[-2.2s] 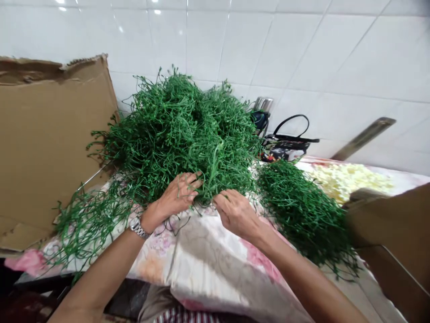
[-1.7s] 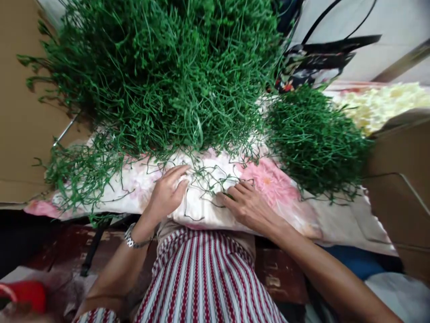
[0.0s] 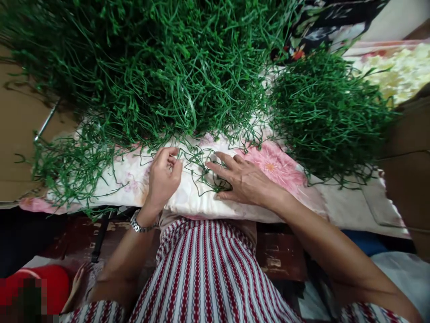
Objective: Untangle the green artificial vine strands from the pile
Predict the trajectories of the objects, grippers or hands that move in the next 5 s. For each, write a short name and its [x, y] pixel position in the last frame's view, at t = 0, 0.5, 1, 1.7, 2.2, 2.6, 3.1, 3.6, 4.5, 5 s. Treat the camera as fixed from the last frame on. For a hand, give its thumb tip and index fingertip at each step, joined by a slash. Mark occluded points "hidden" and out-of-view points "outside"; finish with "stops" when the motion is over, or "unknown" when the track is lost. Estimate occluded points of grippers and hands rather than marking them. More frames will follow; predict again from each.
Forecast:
tangled green vine sprig: [177, 158] [184, 168] [196, 169] [155, 170] [142, 170] [150, 173] [153, 177] [169, 176] [183, 180] [194, 186]
bunch of loose green vine strands: [212, 174] [225, 180] [234, 184] hidden hidden hidden hidden hidden hidden hidden
few thin green vine strands: hidden hidden hidden [219, 186] [219, 186] [223, 182] [230, 179] [264, 155] [249, 144] [258, 179]
left hand: [181, 160]/[181, 151] [186, 167]/[187, 171] [201, 172]/[201, 175] [159, 169]/[158, 168] [149, 171]/[148, 174] [155, 174]/[155, 176] [156, 176]/[153, 176] [173, 179]/[172, 180] [191, 187]/[188, 192] [198, 198]/[194, 206]
right hand: [219, 192]/[208, 163] [243, 181]/[235, 176] [247, 186]/[238, 183] [328, 123]/[337, 102] [197, 160]/[196, 157] [236, 179]/[229, 172] [237, 175]/[236, 176] [277, 157]/[274, 156] [255, 143]/[255, 146] [265, 177]/[269, 185]

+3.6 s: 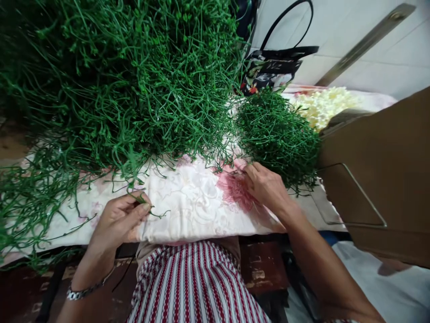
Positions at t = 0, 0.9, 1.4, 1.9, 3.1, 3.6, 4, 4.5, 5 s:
tangled green vine sprig: [143, 203] [160, 205] [171, 211] [180, 213] [190, 215] [195, 215] [173, 189] [160, 211] [165, 208]
few thin green vine strands: [235, 171] [222, 162] [232, 195] hidden hidden hidden hidden hidden hidden
left hand: [149, 205]/[147, 207] [168, 212]/[166, 218] [176, 223]/[172, 232] [184, 234]/[185, 242] [200, 242]/[191, 253] [192, 237]/[197, 230] [172, 196]/[172, 193] [157, 201]/[154, 196] [162, 199]/[163, 194]
right hand: [245, 174]/[243, 172] [226, 162]/[226, 164] [237, 193]/[241, 200] unknown

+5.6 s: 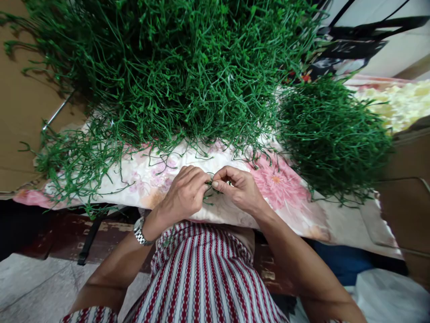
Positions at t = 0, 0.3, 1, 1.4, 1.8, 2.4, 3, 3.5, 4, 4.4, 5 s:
tangled green vine sprig: [209, 187] [210, 191] [215, 202] [215, 205] [216, 208] [215, 211] [213, 221] [198, 205] [210, 196] [212, 198] [212, 202]
left hand: [204, 184]/[210, 185] [201, 186]/[206, 189] [203, 194]/[210, 198] [204, 195]/[208, 202] [206, 196]/[211, 201] [207, 202]/[212, 207] [206, 211]/[198, 223] [204, 191]/[199, 199] [208, 188]/[207, 191] [206, 193]/[206, 195] [206, 194]/[206, 196]
right hand: [212, 183]/[215, 183] [216, 185]/[215, 184] [212, 192]/[210, 192] [218, 192]/[220, 196] [219, 195]/[219, 201] [218, 204]/[220, 208] [218, 213]/[222, 219] [248, 207]/[245, 218] [209, 195]/[208, 193] [215, 200]/[209, 199] [218, 200]/[210, 200]

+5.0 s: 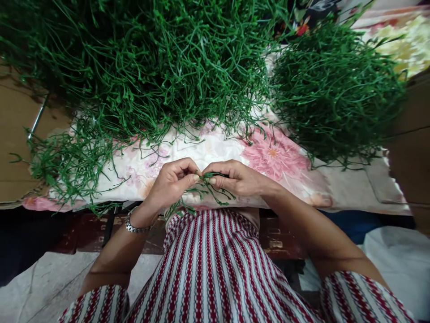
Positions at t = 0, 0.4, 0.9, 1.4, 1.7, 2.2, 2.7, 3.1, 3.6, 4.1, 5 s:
tangled green vine sprig: [205, 184] [208, 185] [211, 187] [212, 206] [206, 212] [206, 179] [207, 173] [210, 173] [196, 172] [195, 182] [182, 174]
left hand: [198, 177]/[199, 179] [200, 179]/[204, 184] [205, 180]/[206, 186] [212, 196]/[209, 203] [202, 189]/[201, 195] [207, 169]/[206, 171] [205, 162]/[205, 168] [205, 169]/[206, 176] [195, 159]/[194, 164] [190, 160]/[186, 164] [172, 148]/[168, 148]
right hand: [210, 182]/[204, 183] [212, 180]/[212, 183] [216, 182]/[213, 186] [218, 199]/[225, 206] [228, 197]/[224, 207] [217, 169]/[213, 175] [212, 168]/[208, 171] [212, 163]/[212, 171] [229, 147]/[227, 156] [213, 176]/[211, 179] [236, 177]/[235, 180]

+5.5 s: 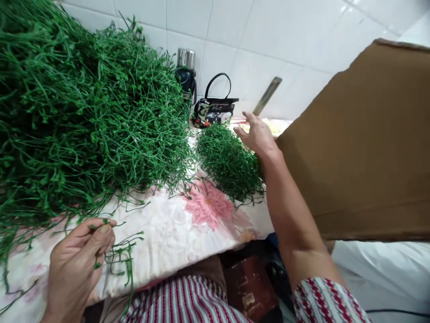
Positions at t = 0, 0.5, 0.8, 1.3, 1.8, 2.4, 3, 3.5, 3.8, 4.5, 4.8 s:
tangled green vine sprig: [120, 253] [131, 247] [142, 247] [146, 251] [147, 232] [149, 235] [152, 234] [155, 239] [154, 239] [158, 240] [156, 263]
left hand: [111, 227]/[107, 223] [127, 213]/[125, 214] [113, 223]/[128, 208] [139, 248]/[146, 231] [134, 231]/[138, 229] [141, 237]/[144, 233] [147, 240]/[150, 244] [144, 245]/[149, 249] [149, 245]/[145, 257] [152, 246]/[144, 261] [156, 269]/[145, 281]
right hand: [236, 127]/[241, 113] [141, 241]/[136, 233] [148, 229]/[144, 232] [151, 222]/[150, 224] [184, 238]/[175, 230] [157, 236]/[158, 224] [151, 249]/[148, 230] [155, 244]/[155, 239] [154, 248]/[153, 248] [154, 251]/[159, 253] [160, 272]/[169, 274]

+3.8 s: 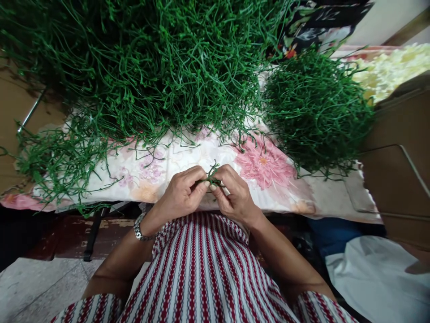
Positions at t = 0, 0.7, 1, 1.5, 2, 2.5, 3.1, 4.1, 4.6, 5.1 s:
tangled green vine sprig: [212, 179] [215, 181] [214, 199] [212, 208] [209, 192] [209, 193] [208, 196] [202, 199] [202, 196] [202, 186]
left hand: [207, 183]/[203, 190] [210, 184]/[202, 193] [215, 203]/[203, 208] [209, 216]/[194, 218] [209, 199]/[202, 204] [207, 198]/[200, 204] [207, 190]/[198, 200] [210, 187]/[200, 201] [202, 183]/[193, 196] [199, 170]/[192, 185]
right hand: [212, 186]/[211, 186] [211, 188]/[215, 192] [218, 207]/[226, 212] [223, 212]/[232, 218] [219, 194]/[221, 196] [212, 203]/[216, 204] [214, 196]/[223, 205] [210, 200]/[221, 205] [214, 189]/[218, 201] [218, 175]/[219, 189]

